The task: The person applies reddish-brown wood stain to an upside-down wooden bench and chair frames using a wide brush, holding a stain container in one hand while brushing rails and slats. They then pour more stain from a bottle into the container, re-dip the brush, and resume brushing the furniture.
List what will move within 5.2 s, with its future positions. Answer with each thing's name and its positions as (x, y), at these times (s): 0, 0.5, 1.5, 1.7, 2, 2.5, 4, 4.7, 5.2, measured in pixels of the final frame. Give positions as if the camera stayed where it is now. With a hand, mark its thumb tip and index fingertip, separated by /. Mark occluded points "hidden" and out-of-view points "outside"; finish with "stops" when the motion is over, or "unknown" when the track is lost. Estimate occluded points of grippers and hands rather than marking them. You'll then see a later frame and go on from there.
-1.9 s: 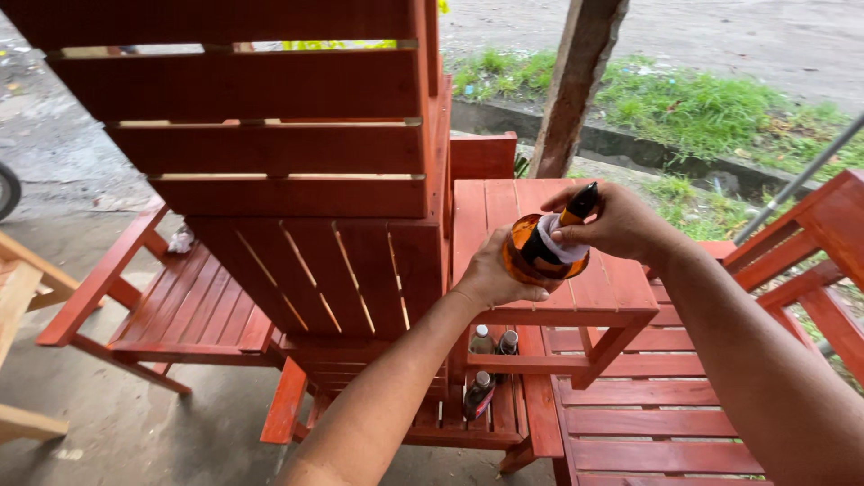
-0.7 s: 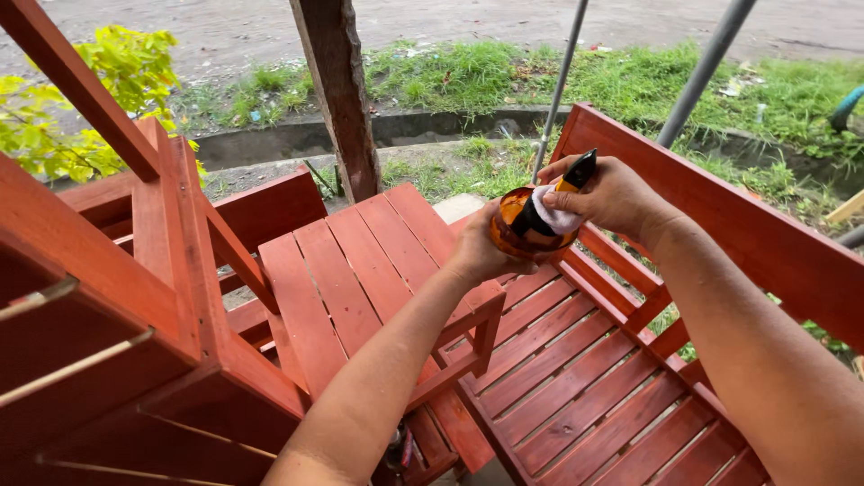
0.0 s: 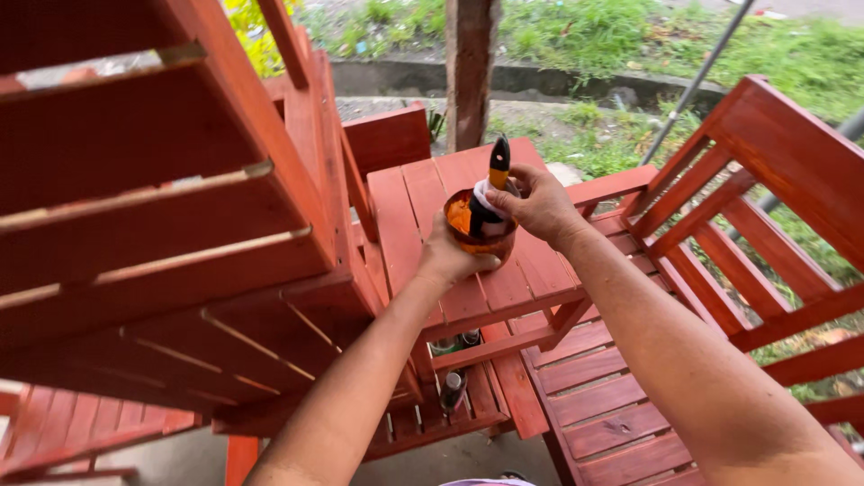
cut plastic stain container: (477, 227) (497, 238) (494, 253) stops
varnish bottle with red label: (452, 393) (452, 393) (452, 393) (452, 393) (452, 393) hidden (480, 407) (542, 339) (576, 252)
small white bottle cap: (452, 381) (452, 381) (452, 381) (452, 381) (452, 381) hidden hidden (563, 248) hidden
left hand: (503, 258)/(460, 203) (492, 256)/(406, 216) (471, 284)/(434, 263) (463, 290)/(440, 277) (465, 334)/(463, 327) (459, 368)/(461, 350) (486, 374)/(493, 363) (563, 263)/(560, 233) (547, 142)/(574, 145)
right hand: (489, 194)/(492, 175) (505, 169)/(504, 156) (490, 214)/(499, 217) (472, 258)/(479, 257) (466, 315)/(473, 312) (481, 335)/(481, 331) (497, 395)/(487, 360) (542, 333)/(523, 279) (551, 244)/(541, 189)

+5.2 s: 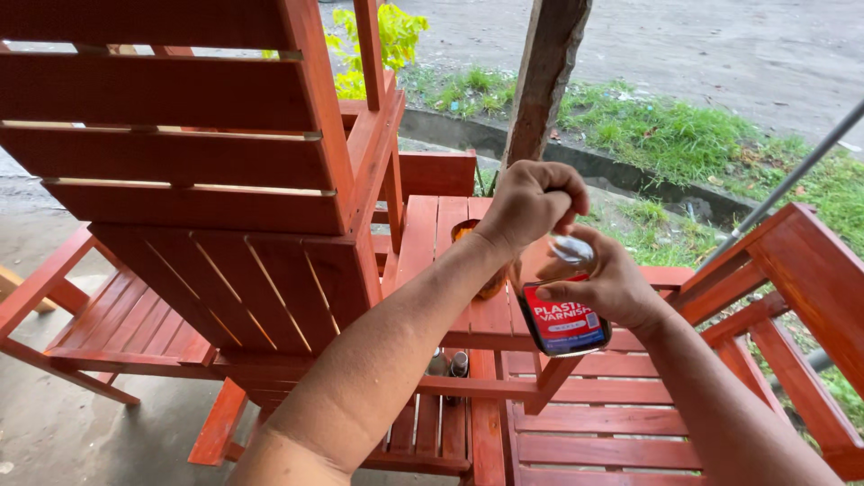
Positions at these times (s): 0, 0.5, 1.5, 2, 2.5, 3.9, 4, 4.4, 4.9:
varnish bottle with red label: (563, 302) (558, 278) (572, 298) (575, 299) (573, 291) (570, 289) (571, 291) stops
left hand: (561, 201)/(583, 208) (525, 203)/(533, 188) (485, 224)/(479, 217) (488, 226)/(479, 220) (486, 227)/(478, 221) (487, 224)/(478, 223) (486, 225)/(477, 224) (485, 226)/(477, 223) (495, 228)/(492, 227)
right hand: (545, 292)/(551, 244) (532, 280)/(551, 241) (542, 298)/(554, 262) (543, 301)/(550, 267) (548, 298)/(551, 265) (550, 299)/(549, 262) (551, 299)/(549, 262) (550, 299)/(548, 262) (543, 302)/(551, 267)

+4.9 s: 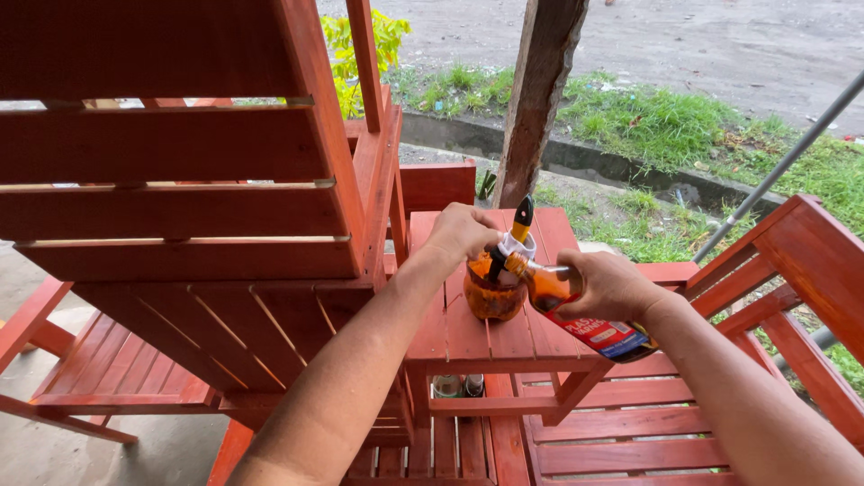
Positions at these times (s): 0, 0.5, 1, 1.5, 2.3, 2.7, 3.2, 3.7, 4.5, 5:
varnish bottle with red label: (587, 311) (568, 279) (574, 290) (591, 292) (649, 309) (679, 323) (671, 294) (658, 300) (683, 338) (731, 418)
small white bottle cap: hidden hidden (522, 218) (549, 221) (638, 226) hidden hidden hidden (681, 250) (787, 403)
left hand: (501, 239)/(497, 237) (520, 234)/(511, 238) (523, 229)/(533, 196) (552, 225)/(544, 214) (649, 222)/(600, 241) (669, 245)/(627, 240) (661, 203)/(606, 233) (646, 217)/(593, 240) (701, 259)/(660, 240) (722, 329)/(670, 282)
right hand: (558, 315)/(563, 277) (548, 296)/(562, 259) (549, 295)/(560, 252) (561, 296)/(573, 255) (613, 309)/(627, 267) (636, 323)/(648, 274) (631, 301)/(656, 254) (618, 306)/(640, 255) (648, 333)/(666, 296) (710, 417)/(755, 406)

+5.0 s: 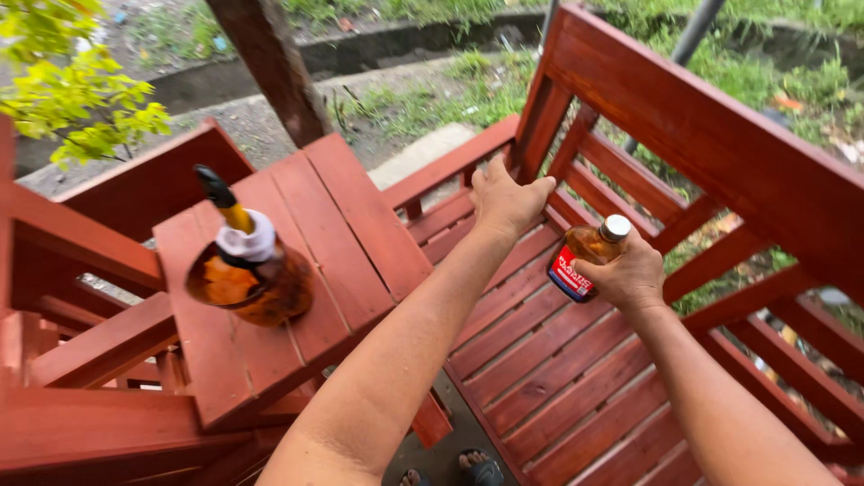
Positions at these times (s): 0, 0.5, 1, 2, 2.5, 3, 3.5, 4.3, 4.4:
cut plastic stain container: (254, 283) (254, 283) (254, 283) (254, 283) (254, 283) (313, 256) (306, 254) (321, 246) (322, 246)
paintbrush wrapped with white cloth: (246, 234) (246, 234) (246, 234) (246, 234) (262, 227) (275, 222) (269, 229) (271, 238) (283, 244)
varnish bottle with red label: (583, 261) (602, 322) (595, 348) (590, 356) stops
small white bottle cap: (616, 227) (632, 310) (625, 344) (608, 335) stops
left hand: (552, 181)/(498, 155) (557, 243)/(503, 193) (543, 254)/(497, 204) (529, 202)/(510, 174) (325, 168)/(263, 106) (327, 271)/(257, 218) (345, 270)/(281, 214) (355, 259)/(303, 211) (357, 253)/(315, 212)
right hand: (574, 262)/(603, 232) (596, 327)/(625, 314) (591, 354)/(612, 338) (526, 209)/(511, 203) (360, 216)/(343, 144) (320, 221)/(318, 179) (305, 232)/(293, 192) (328, 216)/(315, 202) (338, 223)/(322, 212)

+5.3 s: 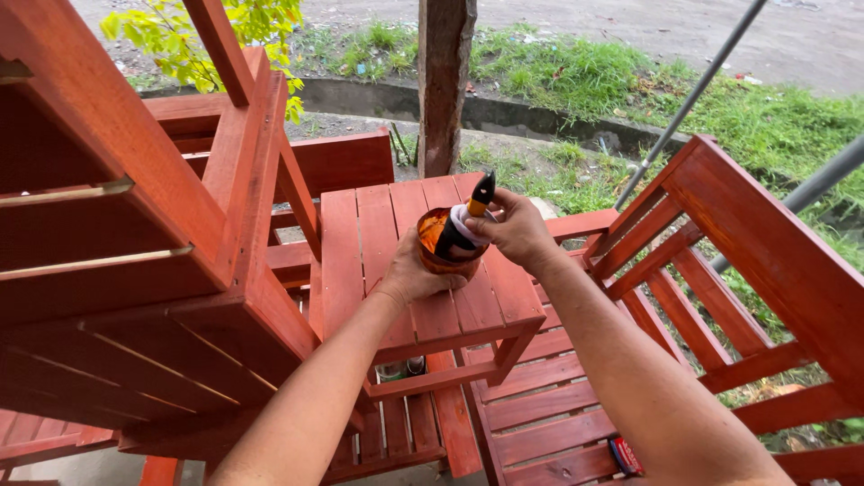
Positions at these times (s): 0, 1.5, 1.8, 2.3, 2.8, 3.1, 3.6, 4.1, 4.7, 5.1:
cut plastic stain container: (450, 244) (735, 353) outside outside outside outside outside outside hidden hidden
paintbrush wrapped with white cloth: (471, 220) (804, 351) outside outside outside outside outside outside hidden hidden
left hand: (470, 281)/(437, 217) (723, 401)/(742, 328) outside outside outside outside outside outside unknown
right hand: (469, 222)/(470, 201) (784, 338)/(803, 331) outside outside outside outside outside outside unknown

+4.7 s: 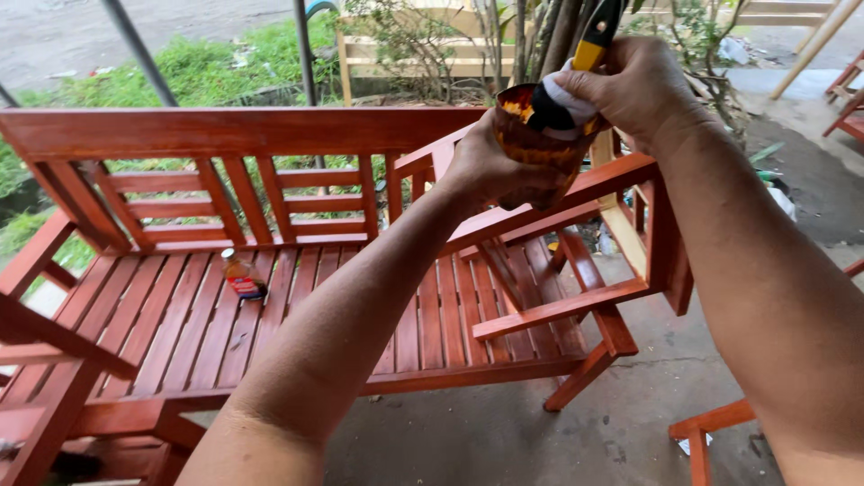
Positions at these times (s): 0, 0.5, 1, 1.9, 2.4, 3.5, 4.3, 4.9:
cut plastic stain container: (540, 146) (663, 94) (820, 74) (758, 86) (672, 69) (565, 51) (485, 53) (480, 47)
paintbrush wrapped with white cloth: (574, 88) (709, 27) (752, 35) (799, 44) (699, 40) (600, 14) (497, 23) (475, 23)
left hand: (557, 176)/(532, 117) (682, 126)/(664, 68) (837, 110)/(785, 50) (776, 111)/(736, 73) (694, 95)/(649, 69) (548, 49)/(553, 36) (502, 48)/(469, 57) (499, 43)/(468, 40)
right hand: (560, 77)/(570, 68) (706, 1)/outside unknown

